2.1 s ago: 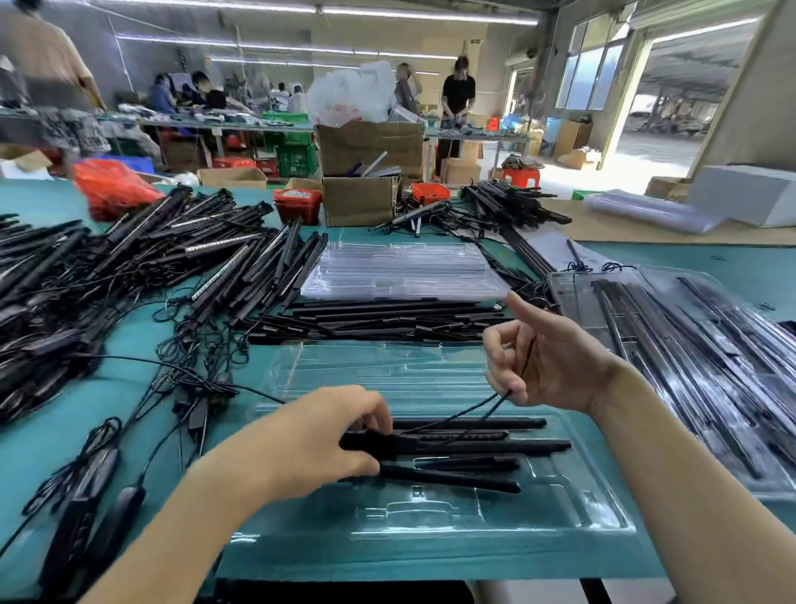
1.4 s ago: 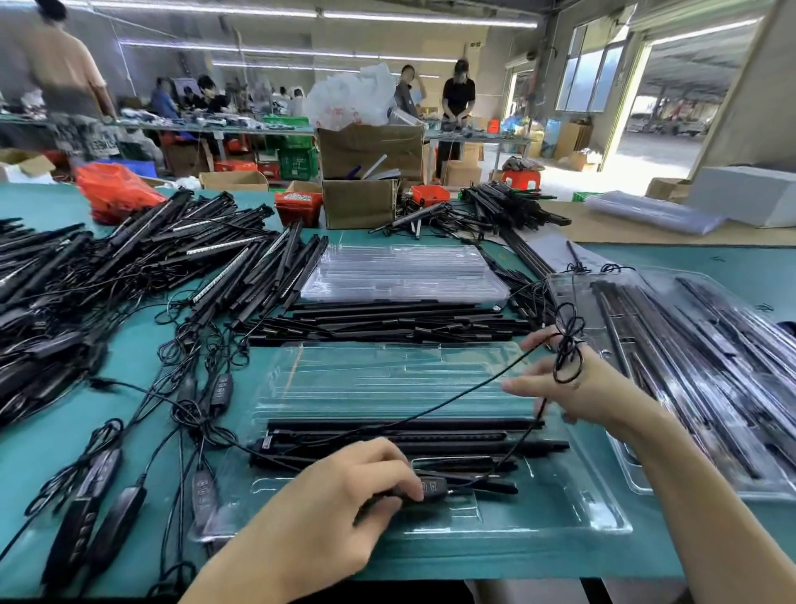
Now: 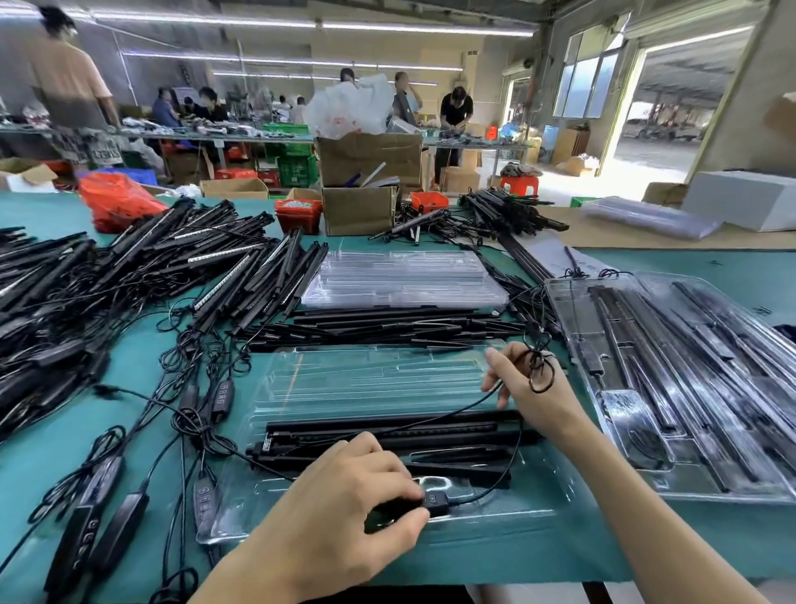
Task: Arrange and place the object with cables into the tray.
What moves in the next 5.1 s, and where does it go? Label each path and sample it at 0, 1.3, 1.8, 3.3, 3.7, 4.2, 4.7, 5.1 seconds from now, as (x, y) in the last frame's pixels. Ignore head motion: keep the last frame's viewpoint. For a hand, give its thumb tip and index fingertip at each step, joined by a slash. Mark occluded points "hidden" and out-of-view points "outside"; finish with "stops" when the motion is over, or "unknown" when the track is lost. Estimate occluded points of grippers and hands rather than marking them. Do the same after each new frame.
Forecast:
left hand: (435, 515)/(436, 492) (402, 324)/(403, 333) (393, 349)/(392, 356) (393, 359)/(401, 352) (401, 358)/(411, 332) (408, 374)/(410, 366) (404, 360)/(406, 346) (407, 348)/(393, 341)
right hand: (484, 350)/(490, 376) (431, 355)/(440, 346) (441, 358)/(447, 355) (426, 357)/(438, 360) (427, 362)/(442, 361) (411, 371)/(426, 371) (424, 351)/(437, 360) (436, 353)/(428, 321)

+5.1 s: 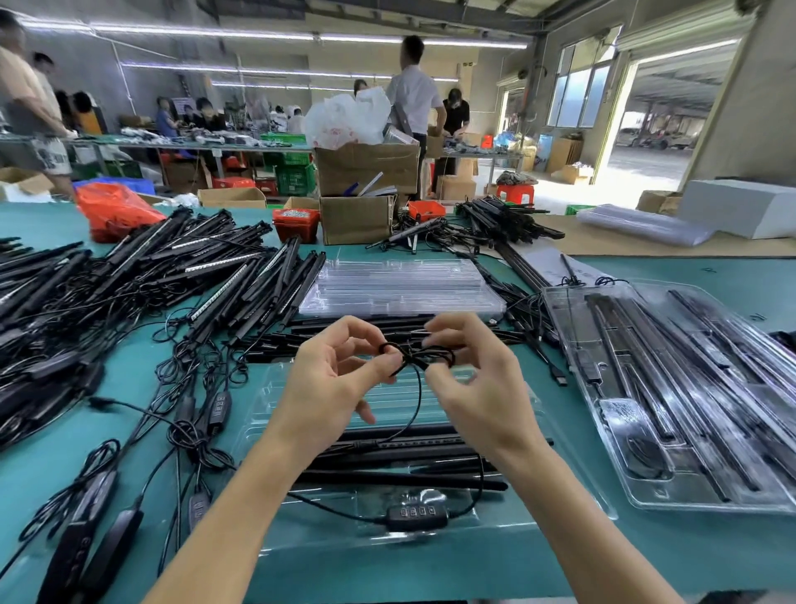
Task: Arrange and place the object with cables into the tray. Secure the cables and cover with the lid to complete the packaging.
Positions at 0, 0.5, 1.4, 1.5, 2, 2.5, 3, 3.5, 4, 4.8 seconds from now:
left hand: (402, 359)/(388, 352) (400, 386)/(394, 375) (401, 383)/(382, 383) (407, 390)/(378, 385) (419, 350)/(408, 353) (377, 421)/(351, 382) (368, 421)/(344, 373) (369, 425)/(343, 373) (371, 427)/(343, 376) (377, 428)/(343, 379)
right hand: (431, 363)/(423, 331) (407, 377)/(399, 364) (404, 372)/(402, 371) (405, 373)/(403, 372) (437, 359)/(436, 346) (544, 339)/(519, 354) (535, 369)/(532, 367) (522, 436)/(511, 441) (502, 435)/(492, 425) (466, 480)/(498, 467)

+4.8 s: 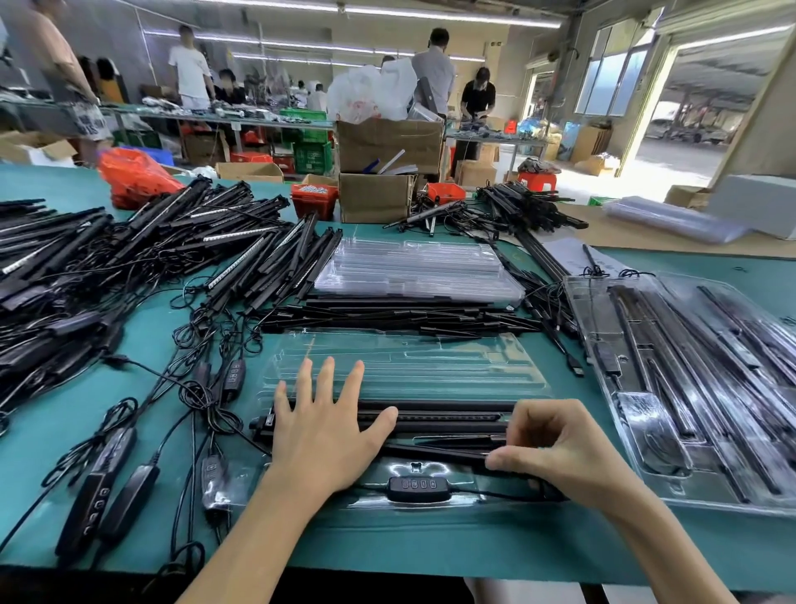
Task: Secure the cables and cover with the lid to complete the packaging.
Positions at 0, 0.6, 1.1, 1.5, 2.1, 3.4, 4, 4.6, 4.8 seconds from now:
black LED light bars with cable and inline controller: (408, 436) (408, 437) (407, 439) (407, 437) (407, 438) (411, 450) stops
left hand: (391, 404)/(357, 354) (390, 406)/(357, 356) (391, 405)/(357, 357) (390, 405)/(357, 357) (390, 405)/(358, 357) (442, 353)/(439, 346) (364, 334)/(352, 328) (371, 331)/(352, 329) (367, 330)/(342, 334)
right hand: (480, 460)/(512, 450) (480, 461)/(527, 454) (483, 477)/(498, 444) (481, 459)/(536, 463) (491, 484)/(549, 469) (497, 503)/(531, 484) (495, 505)/(535, 484) (498, 510)/(541, 493) (497, 508)/(537, 492)

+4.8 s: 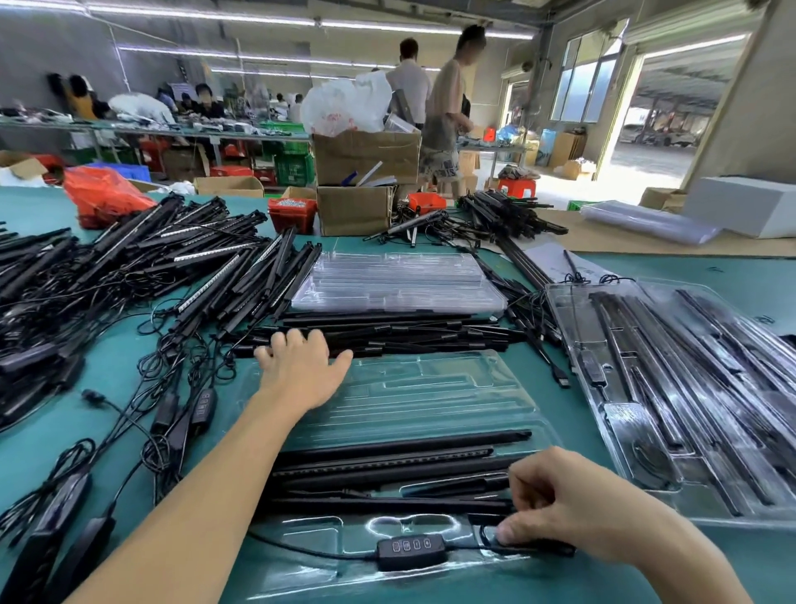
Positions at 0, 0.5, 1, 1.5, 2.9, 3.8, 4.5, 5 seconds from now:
black LED light bars with cable and inline controller: (398, 481) (401, 483) (399, 456) (399, 445) (399, 426) (401, 425) (397, 425) (394, 425)
clear plastic clamshell tray: (396, 448) (396, 445) (395, 420) (404, 440) (398, 427) (397, 426) (392, 425) (390, 425)
left hand: (348, 349)/(322, 354) (348, 342)/(322, 356) (365, 301)/(329, 299) (399, 391)/(341, 430) (397, 445)/(362, 370) (393, 438)/(360, 367) (394, 436)/(357, 370) (378, 410)/(359, 375)
right hand: (486, 542)/(527, 520) (491, 539)/(531, 519) (480, 490)/(516, 474) (474, 462)/(505, 471) (575, 413)/(553, 410) (543, 436)/(560, 453) (541, 432)/(551, 428) (456, 427)/(478, 426)

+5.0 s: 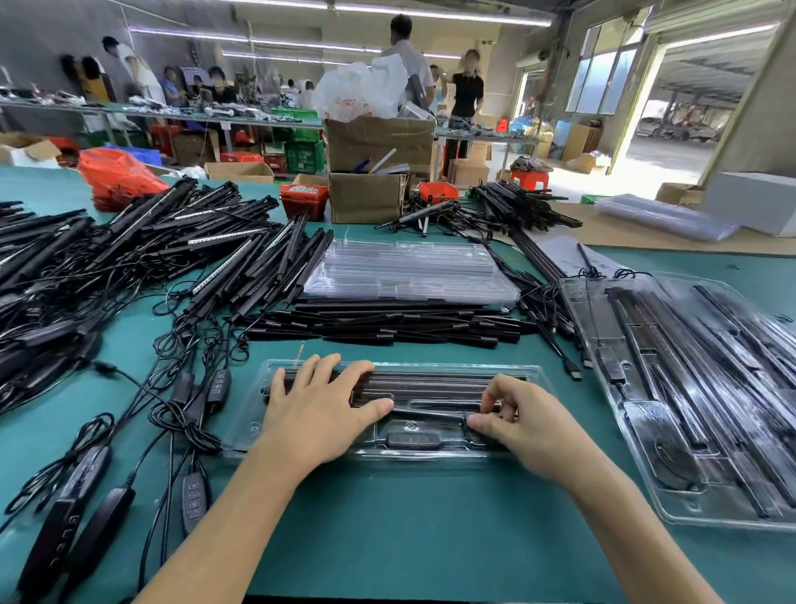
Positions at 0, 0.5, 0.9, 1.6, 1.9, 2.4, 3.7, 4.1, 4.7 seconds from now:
black LED light bars with cable and inline controller: (404, 411) (406, 413) (410, 410) (415, 405) (420, 408) (416, 406) (411, 410) (409, 407) (403, 409)
clear plastic clamshell tray: (400, 411) (401, 413) (405, 412) (410, 409) (416, 410) (421, 410) (415, 412) (413, 410) (403, 412)
left hand: (389, 396)/(370, 361) (396, 400)/(369, 360) (396, 399)/(378, 354) (410, 396)/(385, 355) (405, 393)/(384, 353) (419, 413)/(387, 354) (435, 446)/(391, 361) (433, 445)/(391, 361) (314, 383)/(261, 379)
right hand: (466, 415)/(488, 415) (464, 414)/(485, 416) (426, 413)/(456, 375) (428, 411)/(450, 376) (437, 419)/(459, 383) (416, 425)/(462, 367) (418, 430)/(464, 352) stops

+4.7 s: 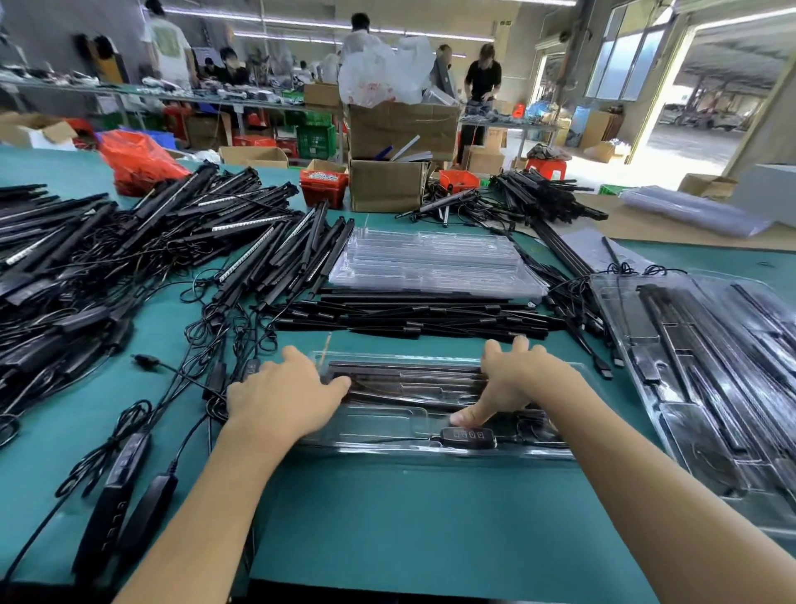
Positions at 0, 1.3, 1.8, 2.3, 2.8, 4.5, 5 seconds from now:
black LED light bars with cable and inline controller: (435, 403) (494, 279) (736, 276) (696, 389) stops
clear plastic clamshell tray: (435, 406) (501, 281) (737, 276) (697, 389) (699, 395) stops
clear plastic clamshell tray: (437, 260) (437, 260) (437, 260) (437, 260) (437, 260) (452, 264) (495, 248)
left hand: (346, 375)/(292, 369) (324, 224)/(326, 276) (344, 351)/(331, 347) (360, 379)/(349, 375) (376, 337)/(361, 328) (378, 245)/(382, 250) (429, 273)/(427, 280)
right hand: (446, 425)/(492, 349) (472, 304)/(456, 304) (688, 267)/(670, 266) (761, 291)/(703, 301) (503, 330)/(494, 337) (463, 358)/(465, 359) (530, 326)/(516, 321)

